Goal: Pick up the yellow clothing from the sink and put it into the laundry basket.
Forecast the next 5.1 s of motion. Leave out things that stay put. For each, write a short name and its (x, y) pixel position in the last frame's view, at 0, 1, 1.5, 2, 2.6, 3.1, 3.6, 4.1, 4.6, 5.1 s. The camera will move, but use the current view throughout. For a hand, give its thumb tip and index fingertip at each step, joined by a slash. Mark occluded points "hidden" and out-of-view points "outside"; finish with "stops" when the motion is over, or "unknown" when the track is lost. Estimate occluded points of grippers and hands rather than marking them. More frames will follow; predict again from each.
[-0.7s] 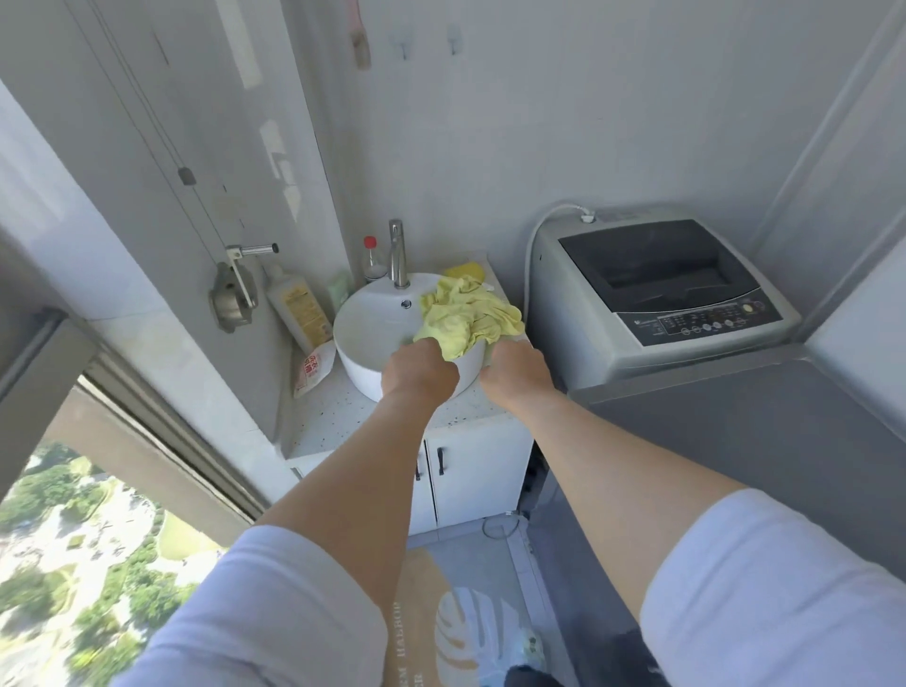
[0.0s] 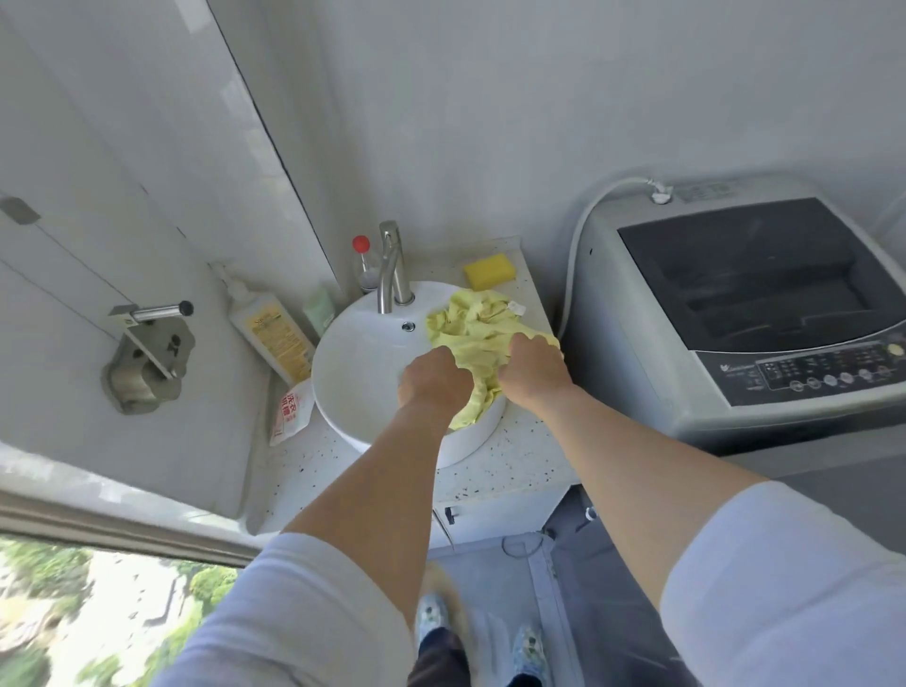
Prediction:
yellow garment: (481, 337) (507, 316) (758, 265) outside hidden hidden hidden hidden outside outside
left hand: (451, 372)/(448, 365) (487, 312)/(489, 303) (790, 276)/(764, 283) outside unknown
right hand: (512, 367)/(516, 358) (530, 309)/(543, 301) (769, 303)/(774, 277) outside unknown

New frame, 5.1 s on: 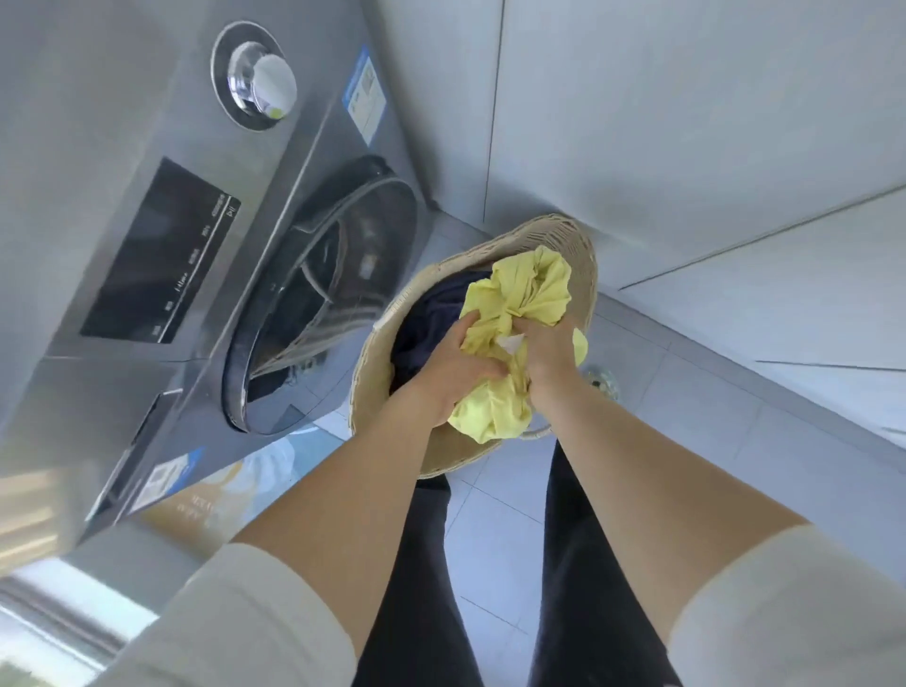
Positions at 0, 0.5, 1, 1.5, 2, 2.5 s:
yellow garment: (512, 337) (533, 295) (514, 322) (511, 340) stops
woven laundry basket: (460, 347) (460, 347) (460, 347) (460, 347) (445, 337) (419, 342)
left hand: (508, 375)/(486, 317) (508, 353)/(470, 315) (506, 345)/(492, 318) (445, 418)/(406, 408) (457, 467)/(435, 470) (445, 451)/(424, 452)
right hand: (508, 321)/(535, 302) (568, 317)/(547, 275) (516, 321)/(507, 298) (574, 294)/(567, 266) (543, 291)/(535, 272) (517, 278)/(511, 256)

